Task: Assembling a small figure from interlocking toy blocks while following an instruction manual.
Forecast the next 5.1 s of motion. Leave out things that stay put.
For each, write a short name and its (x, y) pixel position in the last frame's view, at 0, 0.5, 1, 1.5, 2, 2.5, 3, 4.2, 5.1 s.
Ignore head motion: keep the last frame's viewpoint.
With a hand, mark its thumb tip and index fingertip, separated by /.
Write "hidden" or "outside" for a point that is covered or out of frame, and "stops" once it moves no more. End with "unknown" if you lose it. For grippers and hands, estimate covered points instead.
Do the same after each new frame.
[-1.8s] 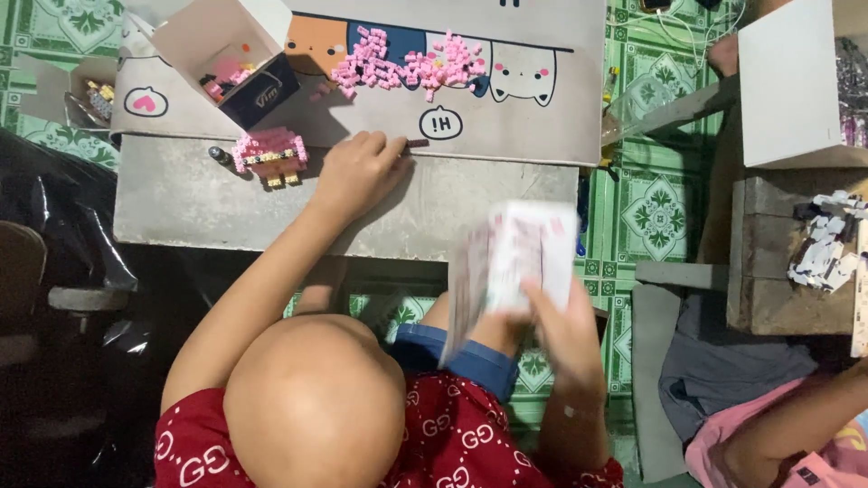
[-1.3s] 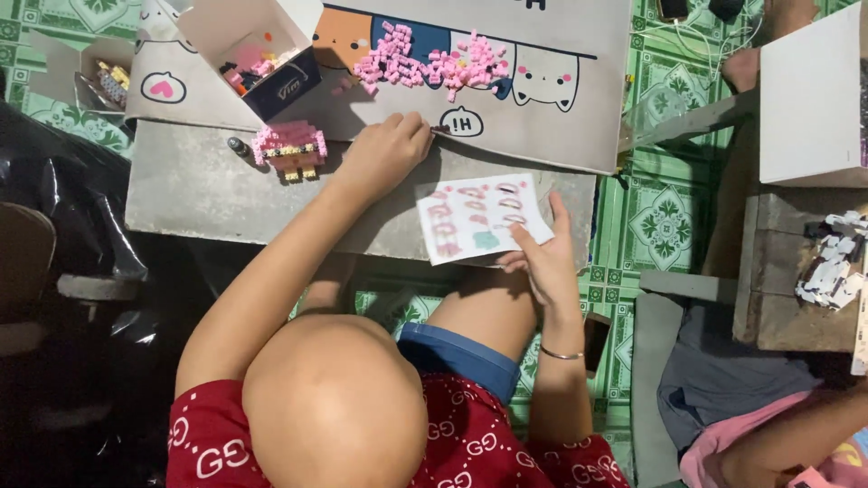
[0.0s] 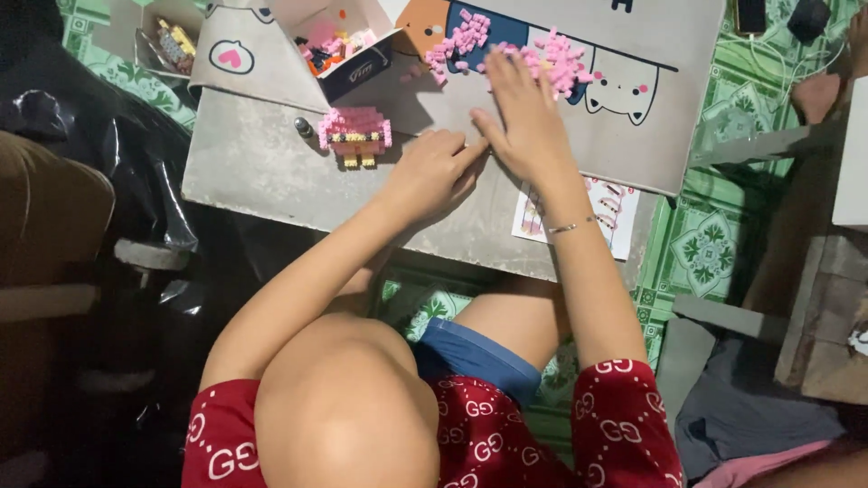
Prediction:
left hand: (479, 158)/(485, 141) (479, 158)/(487, 141) (479, 158)/(488, 143) (491, 156)/(486, 143) (485, 140)/(485, 137) stops
right hand: (471, 109)/(486, 55) (495, 114)/(481, 86) (514, 101)/(509, 86) (509, 52)/(509, 51) (521, 142)/(523, 129) (523, 150)/(524, 138) (517, 149)/(518, 140) stops

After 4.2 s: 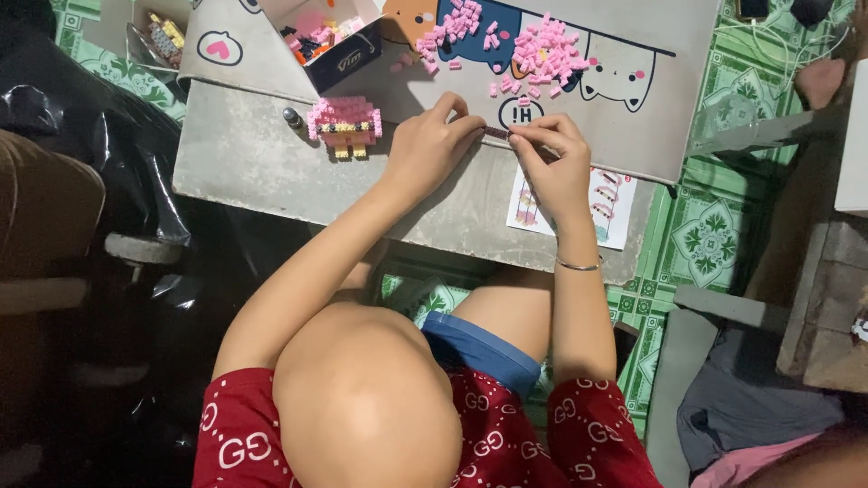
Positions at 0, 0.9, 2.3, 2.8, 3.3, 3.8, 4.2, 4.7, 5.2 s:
small pink block: hidden hidden hidden hidden hidden (523, 132) (509, 126) stops
left hand: (479, 128)/(477, 129) (480, 129)/(478, 129) (481, 128)/(482, 99) (470, 137)/(487, 123) stops
right hand: (512, 135)/(513, 124) (510, 137)/(509, 125) (540, 99)/(539, 95) (525, 135)/(525, 119) (526, 140)/(523, 129) (521, 138)/(518, 126) (507, 131)/(507, 119) stops

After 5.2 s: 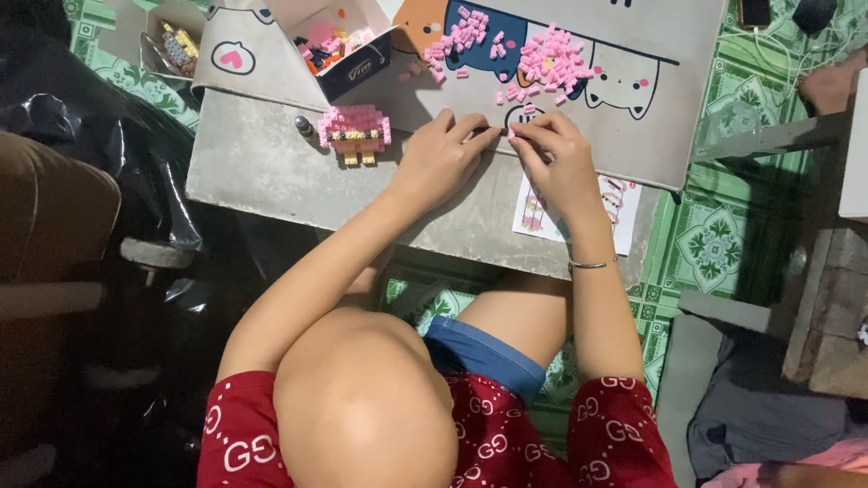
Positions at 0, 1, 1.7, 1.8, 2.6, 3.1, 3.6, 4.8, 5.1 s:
right hand: (510, 138)/(509, 125) (511, 138)/(509, 129) (482, 209)/(466, 187) (499, 209)/(485, 187) (602, 126)/(604, 100) (521, 113)/(521, 108) (519, 132)/(515, 121) stops

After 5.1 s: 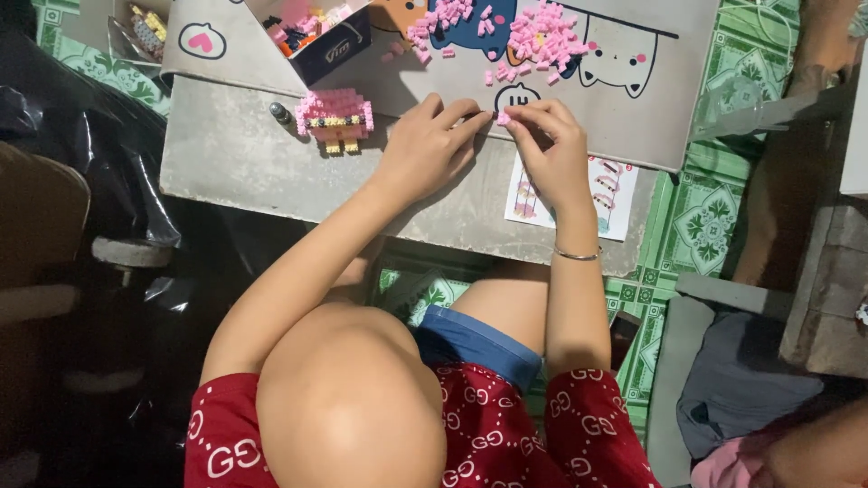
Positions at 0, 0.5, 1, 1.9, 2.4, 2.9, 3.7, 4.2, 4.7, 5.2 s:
long dark brown block strip: (491, 119) (492, 118) (492, 118) (492, 118) hidden hidden (512, 109) (463, 187) stops
small pink block: hidden hidden hidden hidden hidden hidden hidden (553, 141) (494, 179) (473, 184)
left hand: (470, 136)/(485, 116) (471, 135)/(484, 117) (470, 135)/(485, 117) (469, 144)/(485, 116) (481, 118)/(484, 119) (477, 116)/(487, 118) (480, 124)/(504, 107) (456, 192)/(460, 182) (448, 188)/(453, 182) (447, 187)/(450, 182)
right hand: (509, 120)/(505, 106) (510, 120)/(505, 107) (507, 120)/(505, 109) (513, 109)/(508, 106) (524, 75)/(523, 73) (518, 90)/(512, 85) (536, 97)/(525, 94) (548, 155)/(552, 134) (485, 192)/(490, 176) (471, 189)/(474, 175)

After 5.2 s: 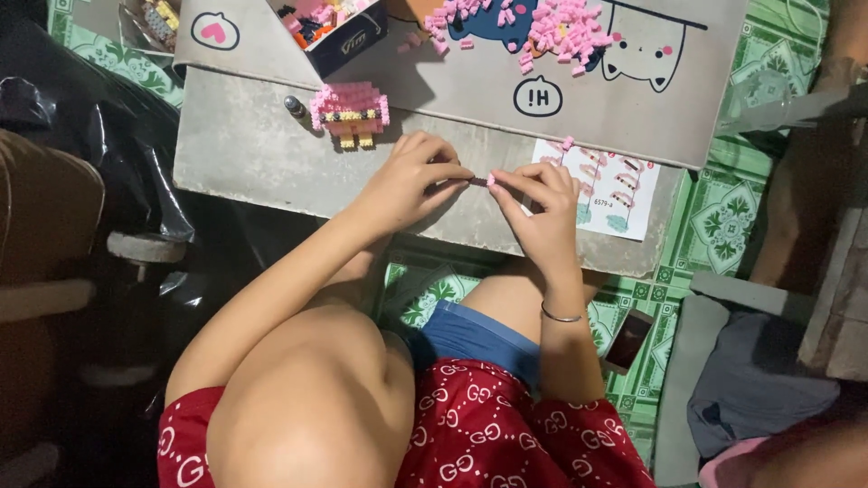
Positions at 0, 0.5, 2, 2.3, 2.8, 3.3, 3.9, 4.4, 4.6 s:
small pink block: (491, 180) (490, 179) (491, 177) (489, 175) (490, 175) (491, 176) (486, 175) (466, 166) (467, 164)
small pink block: (567, 142) (567, 142) (512, 184) (514, 183) (496, 174) (496, 176) (490, 175) (465, 160) (466, 159)
left hand: (464, 183)/(467, 178) (463, 181)/(465, 178) (452, 188)/(465, 179) (453, 184)/(463, 181) (451, 185)/(462, 182) (451, 187)/(461, 183) (455, 186)/(466, 179) (454, 206)/(470, 191) (451, 201)/(467, 173)
right hand: (489, 186)/(492, 171) (490, 186)/(492, 174) (510, 192)/(512, 179) (512, 190)/(518, 177) (495, 180)/(497, 167) (496, 181)/(497, 170) (492, 182)/(491, 176) (475, 162)/(466, 153) (547, 166)/(537, 149)

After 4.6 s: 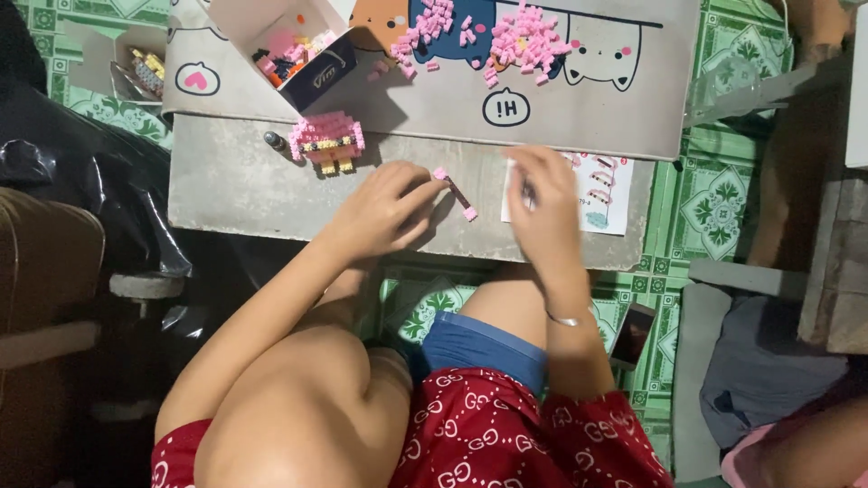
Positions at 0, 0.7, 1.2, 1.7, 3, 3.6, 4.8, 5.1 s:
left hand: (431, 213)/(443, 185) (434, 205)/(442, 185) (431, 203)/(447, 179) (433, 203)/(449, 180) (442, 222)/(438, 166) stops
right hand: (516, 172)/(504, 157) (535, 235)/(554, 191) (535, 91)/(536, 69) (530, 82)/(535, 75) (452, 172)/(448, 169) stops

